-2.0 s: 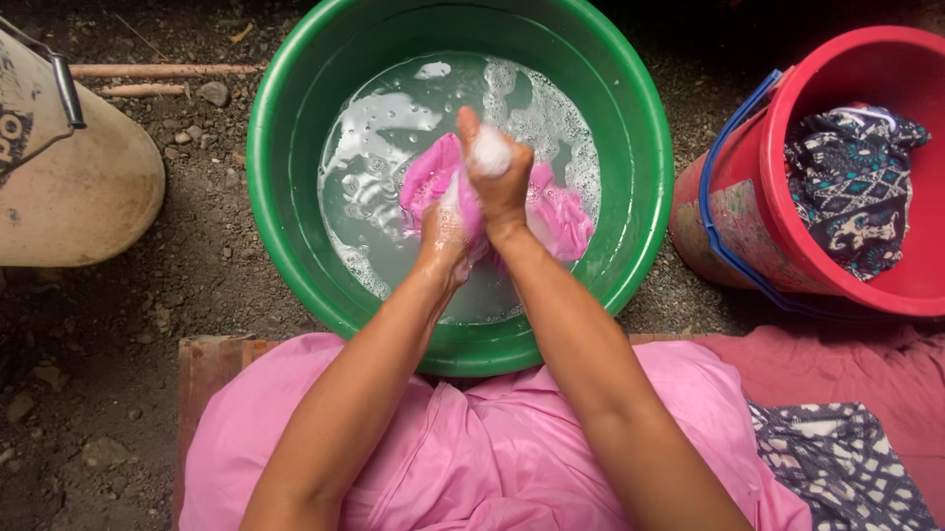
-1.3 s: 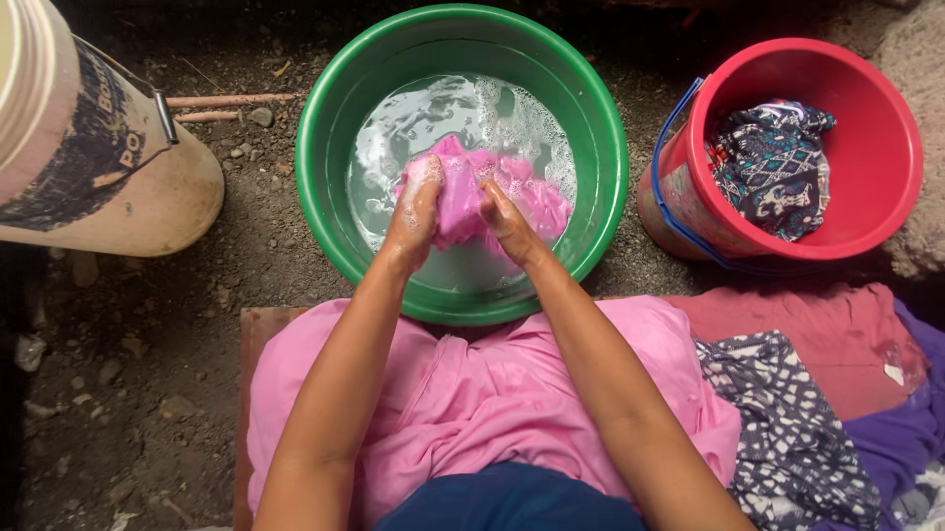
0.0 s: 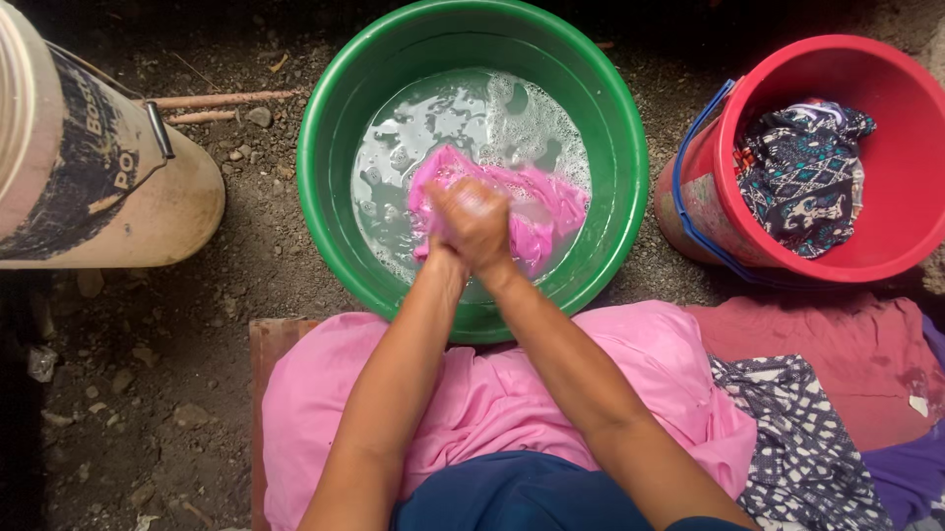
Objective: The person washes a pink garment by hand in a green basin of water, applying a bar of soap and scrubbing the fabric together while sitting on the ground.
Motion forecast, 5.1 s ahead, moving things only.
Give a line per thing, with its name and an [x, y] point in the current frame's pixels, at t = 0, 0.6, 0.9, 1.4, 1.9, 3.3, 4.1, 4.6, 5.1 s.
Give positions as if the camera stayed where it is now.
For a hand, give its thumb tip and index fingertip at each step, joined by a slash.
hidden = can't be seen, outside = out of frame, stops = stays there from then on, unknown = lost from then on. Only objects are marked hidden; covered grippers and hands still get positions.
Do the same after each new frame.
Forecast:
pink garment: [502, 204] [488, 192] [488, 176] [505, 202] [490, 213] [486, 218] [471, 215] [485, 230] [492, 228]
white ridged soap bar: hidden hidden hidden hidden hidden [529, 217] [504, 224] [511, 213] [519, 202]
left hand: [459, 177]/[477, 187] [443, 176]/[445, 148] [454, 181]/[471, 178] [464, 213]/[483, 216] [434, 188]/[441, 209] [418, 176]/[444, 180] [501, 233]/[497, 212] [477, 192]/[513, 195] [463, 176]/[499, 170]
right hand: [437, 192]/[452, 209] [470, 220]/[462, 189] [548, 130]/[531, 133] [451, 219]/[455, 217] [490, 236]/[504, 211] [537, 238]/[528, 180] [522, 184]/[530, 204] [497, 189]/[505, 177] [500, 178]/[495, 168]

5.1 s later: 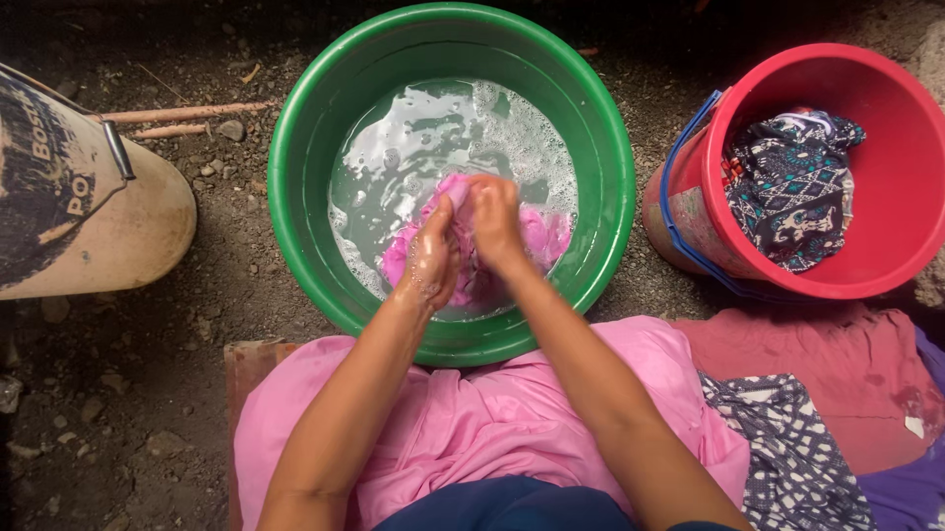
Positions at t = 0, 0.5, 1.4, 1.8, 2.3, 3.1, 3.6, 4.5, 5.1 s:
pink garment: [472, 243] [477, 228] [472, 224] [476, 246] [462, 238] [474, 245] [487, 247] [466, 242] [487, 238]
left hand: [439, 193]/[477, 185] [434, 188]/[459, 191] [441, 175]/[467, 177] [466, 192]/[478, 196] [410, 158]/[417, 175] [431, 176]/[445, 212] [450, 211]/[468, 210] [410, 193]/[421, 211] [451, 194]/[472, 198]
right hand: [480, 191]/[475, 180] [488, 188]/[487, 175] [512, 131]/[493, 142] [476, 142]/[468, 174] [540, 155]/[519, 173] [478, 148]/[489, 179] [445, 193]/[447, 220] [505, 182]/[512, 188] [412, 212]/[430, 228]

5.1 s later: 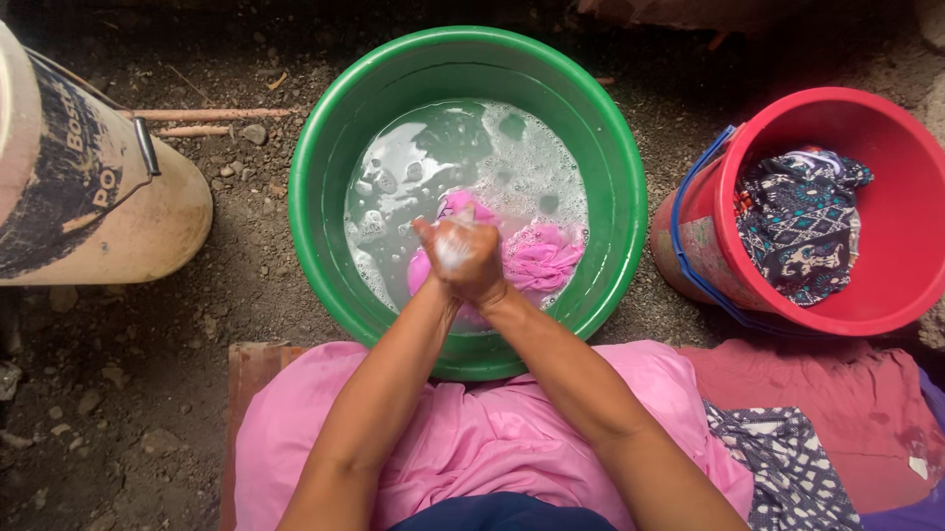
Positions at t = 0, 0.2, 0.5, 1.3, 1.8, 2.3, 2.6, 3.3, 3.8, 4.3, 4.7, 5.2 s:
pink garment: [499, 255] [489, 258] [468, 265] [498, 228] [516, 266] [483, 244] [510, 258] [478, 258] [495, 262] [497, 250] [499, 261] [494, 253]
left hand: [465, 210]/[486, 216] [471, 214]/[489, 233] [395, 272]/[373, 257] [406, 180]/[418, 186] [442, 196]/[465, 216] [382, 161]/[401, 173] [461, 204]/[488, 212] [428, 221]/[402, 210] [480, 238]/[472, 221] [435, 190]/[448, 198] [479, 219]/[493, 228] [481, 218]/[487, 230]
right hand: [432, 224]/[447, 242] [500, 149]/[501, 179] [499, 230]/[522, 230] [537, 175]/[547, 175] [470, 173]/[475, 199] [540, 204]/[552, 203] [447, 209]/[453, 196] [550, 146]/[542, 175] [562, 153]/[528, 188] [517, 200]/[522, 195] [462, 178]/[470, 194] [554, 142]/[533, 155]

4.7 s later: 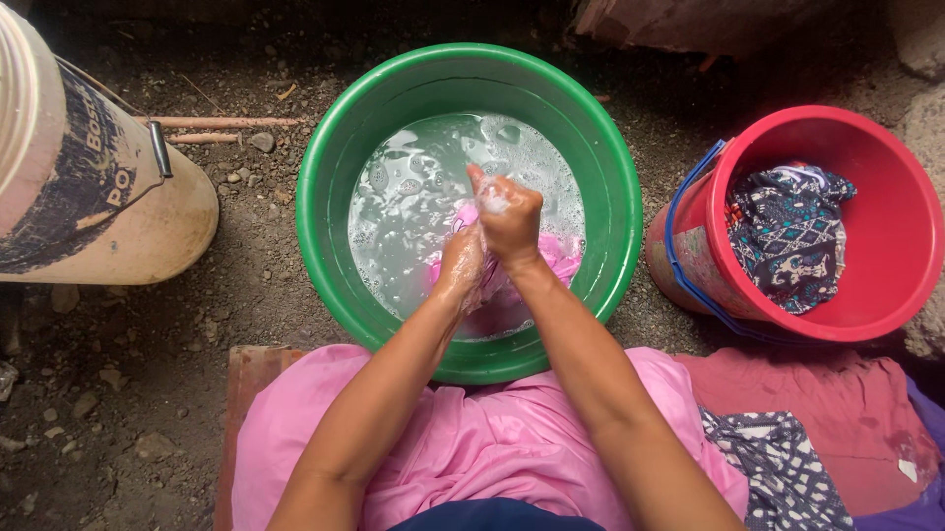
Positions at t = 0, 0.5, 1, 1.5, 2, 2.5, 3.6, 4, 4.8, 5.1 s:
pink garment: [502, 265] [497, 257] [470, 238] [498, 262] [486, 268] [511, 262] [479, 254] [498, 246] [490, 266] [511, 260]
white ridged soap bar: hidden hidden hidden hidden hidden hidden hidden [453, 244] [535, 266] [549, 242]
left hand: [483, 226]/[496, 234] [487, 221]/[491, 233] [356, 171]/[405, 162] [466, 246]/[480, 252] [479, 258]/[467, 242] [459, 209]/[468, 240] [412, 211]/[440, 220] [438, 212]/[467, 210] [430, 169]/[487, 173] [513, 283]/[503, 268]
right hand: [469, 183]/[476, 198] [557, 152]/[536, 164] [552, 226]/[551, 233] [479, 199]/[481, 215] [488, 239]/[494, 229] [466, 218]/[468, 199] [503, 231]/[515, 218] [454, 238]/[470, 226] [529, 219]/[521, 206] [543, 200]/[535, 180]

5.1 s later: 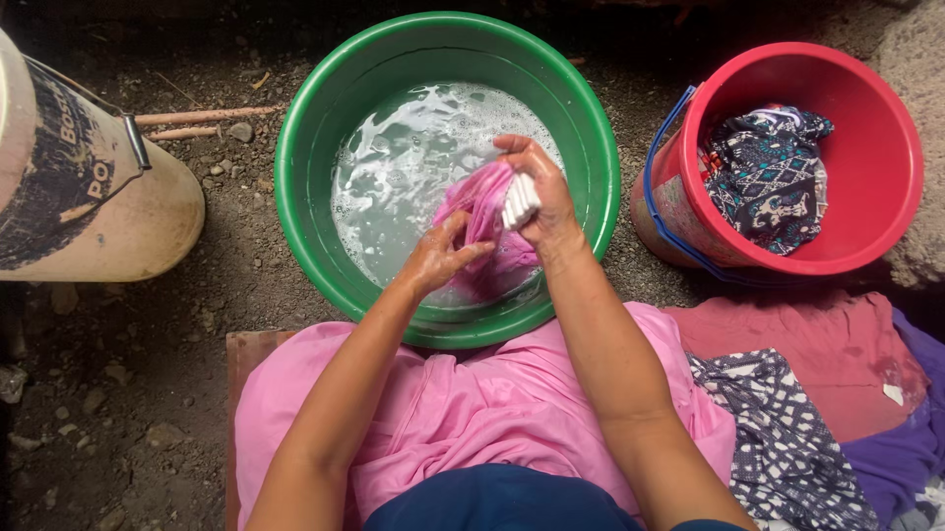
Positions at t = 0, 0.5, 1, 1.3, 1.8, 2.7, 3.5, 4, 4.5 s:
pink garment: [484, 224] [462, 182] [481, 209] [468, 209] [478, 222] [475, 215] [495, 191] [485, 212] [486, 205]
white ridged soap bar: [520, 202] [480, 206] [445, 210] hidden hidden hidden hidden hidden hidden
left hand: [489, 247]/[480, 234] [452, 142]/[455, 115] [432, 193]/[461, 189] [452, 193]/[476, 194] [439, 198]/[460, 203] [450, 196]/[467, 215] [444, 215]/[441, 222] [463, 216]/[473, 226] [426, 237]/[424, 220]
right hand: [509, 160]/[500, 142] [480, 221]/[470, 199] [452, 195]/[446, 177] [482, 176]/[476, 170] [433, 189]/[444, 217] [447, 161]/[450, 189] [549, 102]/[532, 113] [441, 182]/[447, 195] [544, 85]/[551, 134]

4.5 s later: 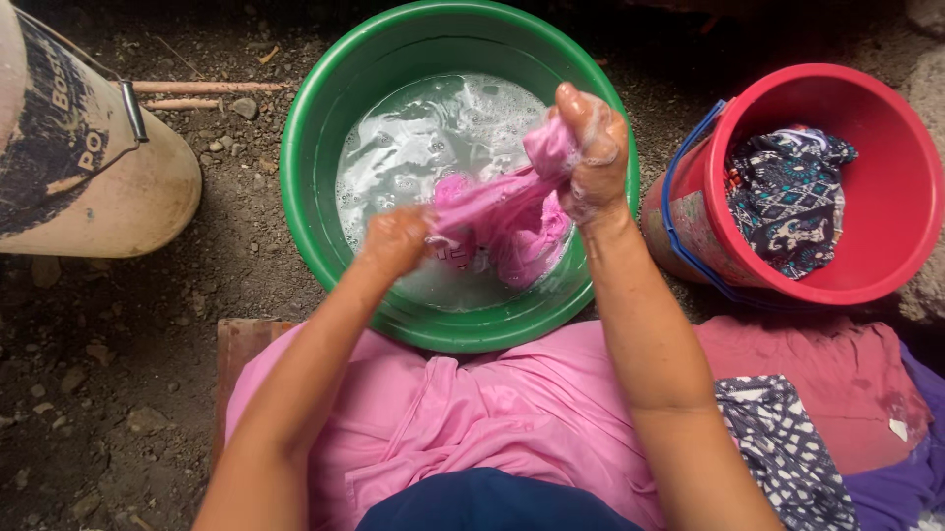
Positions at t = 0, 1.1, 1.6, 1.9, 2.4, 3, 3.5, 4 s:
pink garment: [502, 211] [501, 223] [500, 226] [499, 225] [501, 224] [487, 222] [475, 232] [487, 218]
left hand: [434, 236]/[433, 219] [455, 184]/[469, 191] [459, 191]/[464, 208] [460, 203]/[477, 209] [446, 203]/[446, 209] [412, 193]/[434, 202] [422, 233]/[411, 237] [363, 178]/[374, 172]
right hand: [578, 95]/[580, 145] [457, 190]/[466, 192] [460, 188]/[465, 195] [446, 211]/[448, 204] [427, 259]/[403, 223] [586, 167]/[555, 175] [515, 147]/[521, 170] [584, 171]/[570, 147]

